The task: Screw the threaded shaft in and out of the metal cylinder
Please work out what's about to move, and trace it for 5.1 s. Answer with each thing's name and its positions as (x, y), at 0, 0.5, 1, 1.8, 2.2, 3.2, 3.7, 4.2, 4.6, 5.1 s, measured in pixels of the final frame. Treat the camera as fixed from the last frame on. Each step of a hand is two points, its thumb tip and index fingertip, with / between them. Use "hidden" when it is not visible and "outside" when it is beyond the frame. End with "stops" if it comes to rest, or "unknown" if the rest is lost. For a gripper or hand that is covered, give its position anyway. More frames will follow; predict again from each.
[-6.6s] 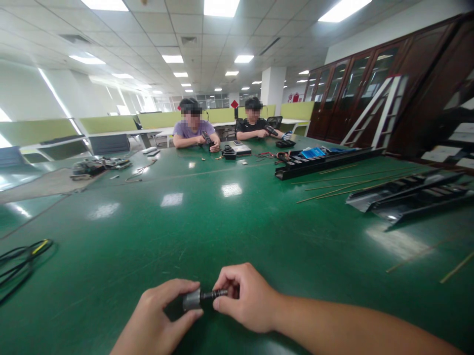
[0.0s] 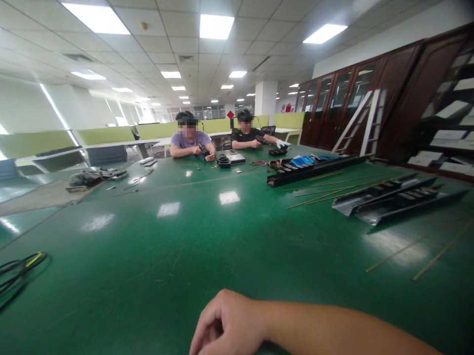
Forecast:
gray metal cylinder: hidden (165, 296) (178, 302) (177, 306) (176, 308) (181, 303) (185, 302) (185, 311) stops
dark threaded shaft: hidden (172, 291) (189, 284) (196, 295) (196, 296) (202, 295) (204, 296) (207, 304) stops
right hand: outside outside/(216, 338) (212, 290)/(233, 289) (211, 280)/(227, 287) (205, 296)/(212, 289) (199, 315)/(194, 296) (200, 317)/(193, 302) (199, 318)/(196, 308) (200, 318)/(196, 312) (196, 327)/(198, 312)

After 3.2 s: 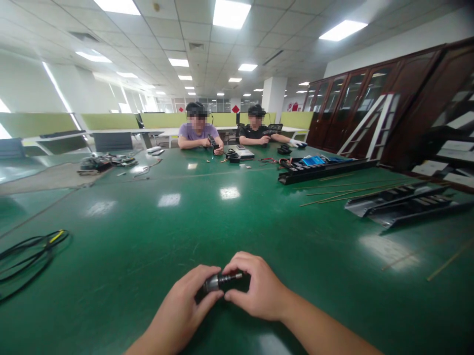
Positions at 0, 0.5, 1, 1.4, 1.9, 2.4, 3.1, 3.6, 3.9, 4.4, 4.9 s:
gray metal cylinder: (211, 284) (213, 283) (214, 291) (214, 293) (213, 294) (213, 293) (211, 294) (210, 293) (210, 292) stops
dark threaded shaft: (230, 278) (232, 279) (235, 286) (234, 288) (233, 289) (233, 287) (232, 287) (231, 287) stops
left hand: (218, 292)/(223, 276) (219, 293)/(223, 276) (220, 300)/(226, 287) (220, 303)/(226, 289) (217, 300)/(225, 288) (218, 299)/(224, 286) (216, 301)/(221, 287) (216, 300)/(220, 286) stops
right hand: (228, 296)/(223, 278) (230, 297)/(222, 284) (228, 298)/(224, 290) (229, 299)/(225, 293) (226, 306)/(227, 293) (227, 299)/(227, 292) (228, 299)/(227, 292) (228, 297)/(228, 292) stops

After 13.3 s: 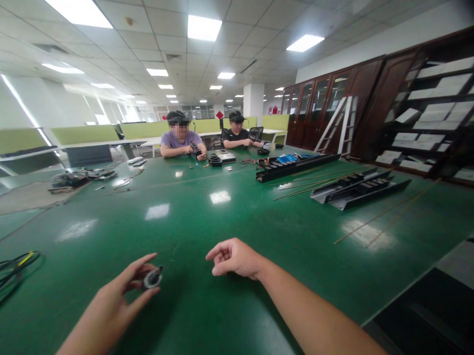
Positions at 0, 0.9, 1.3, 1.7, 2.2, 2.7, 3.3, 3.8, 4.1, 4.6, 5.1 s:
gray metal cylinder: (151, 281) (185, 283) (186, 283) (187, 285) (186, 284) (189, 284) (188, 287) stops
dark threaded shaft: (159, 272) (205, 276) (206, 276) (205, 277) (204, 277) (207, 278) (209, 280) stops
left hand: (154, 288)/(152, 262) (189, 288)/(193, 276) (190, 288)/(192, 277) (191, 290)/(195, 278) (191, 289)/(193, 277) (194, 289)/(199, 277) (193, 292)/(198, 281) (192, 292)/(196, 281) stops
right hand: (211, 278)/(206, 261) (205, 292)/(198, 274) (204, 293)/(197, 273) (202, 291)/(195, 272) (202, 287)/(196, 278) (201, 285)/(200, 282) (204, 291)/(202, 285) stops

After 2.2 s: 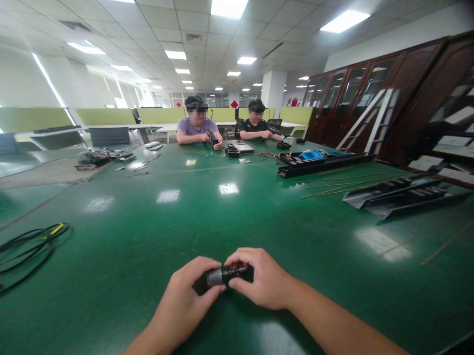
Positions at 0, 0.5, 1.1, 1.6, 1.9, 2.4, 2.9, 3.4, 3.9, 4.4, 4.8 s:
right hand: (233, 285)/(226, 273) (230, 282)/(229, 278) (233, 288)/(230, 281) (232, 288)/(231, 282) (233, 290)/(232, 282) stops

